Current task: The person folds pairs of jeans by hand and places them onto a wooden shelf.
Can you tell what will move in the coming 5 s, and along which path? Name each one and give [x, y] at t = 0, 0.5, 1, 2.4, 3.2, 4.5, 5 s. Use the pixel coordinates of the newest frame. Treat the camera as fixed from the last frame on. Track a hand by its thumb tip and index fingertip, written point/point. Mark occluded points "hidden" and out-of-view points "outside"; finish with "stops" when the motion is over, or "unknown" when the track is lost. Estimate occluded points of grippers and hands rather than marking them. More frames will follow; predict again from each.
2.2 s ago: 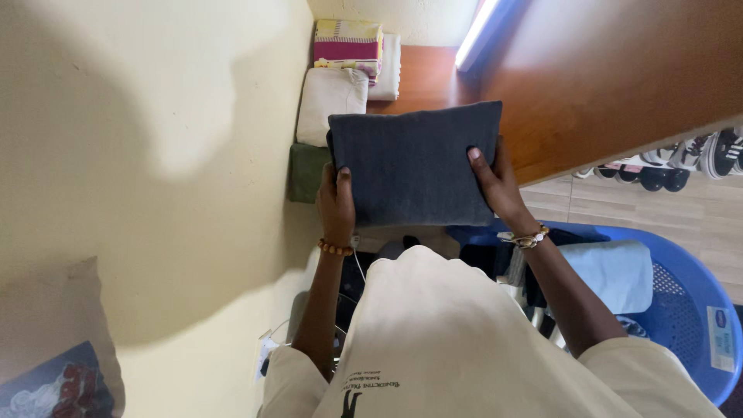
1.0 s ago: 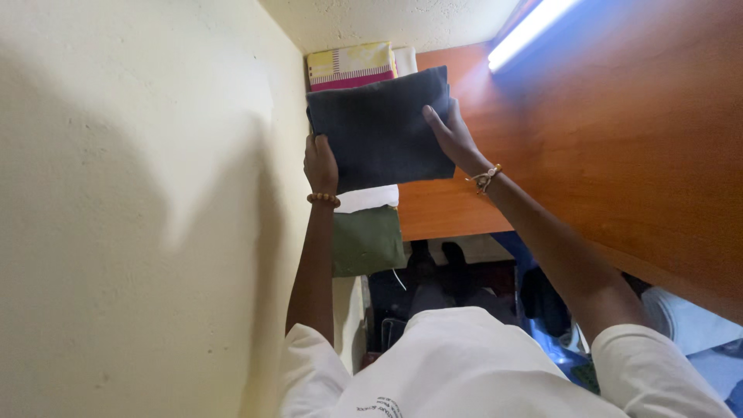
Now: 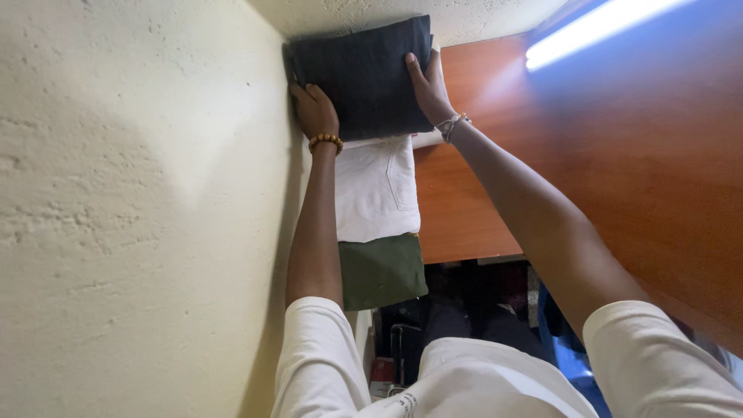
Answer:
dark grey folded jeans: [362, 81] [357, 89] outside stops
left hand: [309, 84]/[300, 82] [347, 79]/[316, 53] [369, 95]/[335, 64] [403, 141]/[373, 103] [412, 151]/[386, 98] [683, 89]/outside [736, 104]/outside
right hand: [410, 57]/[422, 48] [407, 61]/[425, 50] [380, 103]/[388, 62] [405, 150]/[423, 98] [401, 165]/[411, 107] [692, 112]/outside outside

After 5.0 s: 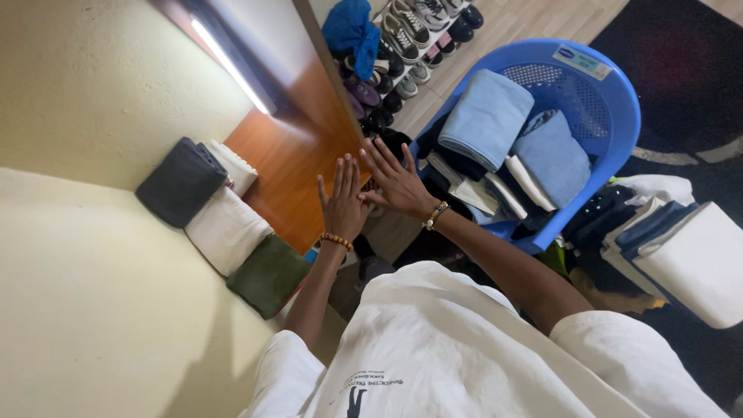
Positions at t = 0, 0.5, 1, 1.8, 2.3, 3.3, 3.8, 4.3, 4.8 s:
left hand: [367, 192]/[354, 161] [405, 183]/[403, 146] [439, 183]/[443, 146] [465, 194]/[477, 157] [497, 210]/[512, 172] [559, 226]/[562, 191] [556, 197]/[557, 165] [524, 147]/[526, 121] [495, 145]/[497, 125]
right hand: [361, 199]/[364, 151] [400, 186]/[415, 140] [435, 176]/[463, 140] [465, 186]/[501, 159] [502, 201]/[544, 178] [565, 231]/[606, 208] [565, 200]/[604, 180] [532, 149]/[562, 131] [495, 148]/[500, 145]

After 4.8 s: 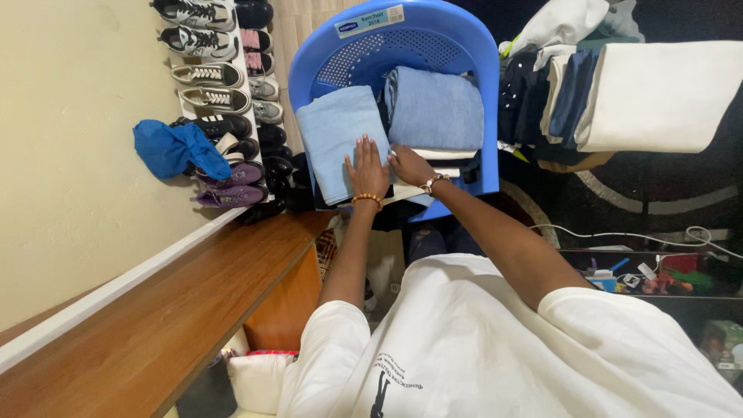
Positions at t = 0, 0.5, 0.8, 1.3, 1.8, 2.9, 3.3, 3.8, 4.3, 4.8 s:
light blue jeans: [342, 142] [342, 142] [337, 141] [335, 140] [336, 126] [409, 119] [409, 127] [406, 129] [398, 131] [396, 131]
left hand: [388, 160]/[371, 140] [384, 163]/[367, 140] [383, 159]/[363, 139] [376, 155]/[350, 140] [344, 154]/[338, 140] [338, 158]/[338, 150] [340, 169]/[328, 159] [381, 178]/[348, 156] [396, 187]/[362, 155] [347, 172]/[335, 156]
right hand: [389, 158]/[391, 146] [383, 151]/[382, 148] [383, 140]/[378, 150] [372, 140]/[362, 146] [357, 144]/[355, 142] [485, 124]/[485, 115] [489, 129]/[495, 120] [436, 152]/[450, 132] [380, 164]/[391, 157] [363, 160]/[365, 156]

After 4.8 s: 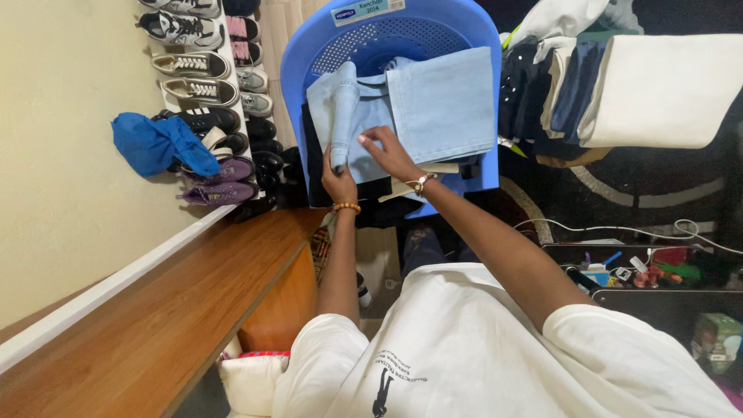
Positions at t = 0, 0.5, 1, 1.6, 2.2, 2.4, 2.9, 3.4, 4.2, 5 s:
light blue jeans: [395, 115] [390, 115] [393, 110] [426, 104] [438, 114] [440, 115] [442, 114] [463, 122] [489, 124] [532, 118]
left hand: [342, 159]/[330, 142] [349, 158]/[337, 141] [355, 154]/[342, 134] [347, 146]/[341, 141] [352, 175]/[349, 181] [384, 167]/[378, 175] [465, 129]/[452, 134] [524, 132]/[518, 119] [609, 146]/[611, 111] [676, 153]/[681, 101]
right hand: [359, 145]/[361, 142] [442, 108]/[465, 79] [463, 90]/[466, 87] [524, 66]/[532, 65] [564, 80]/[573, 65] [565, 83]/[573, 78] [575, 87]/[580, 90] [581, 98]/[583, 86] [623, 112]/[648, 71] [707, 89]/[709, 78]

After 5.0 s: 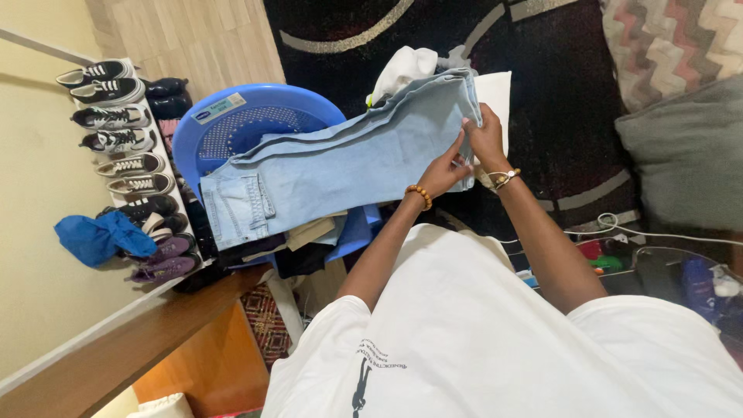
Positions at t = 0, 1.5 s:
right hand: [464, 120]/[465, 112] [480, 101]/[467, 99]

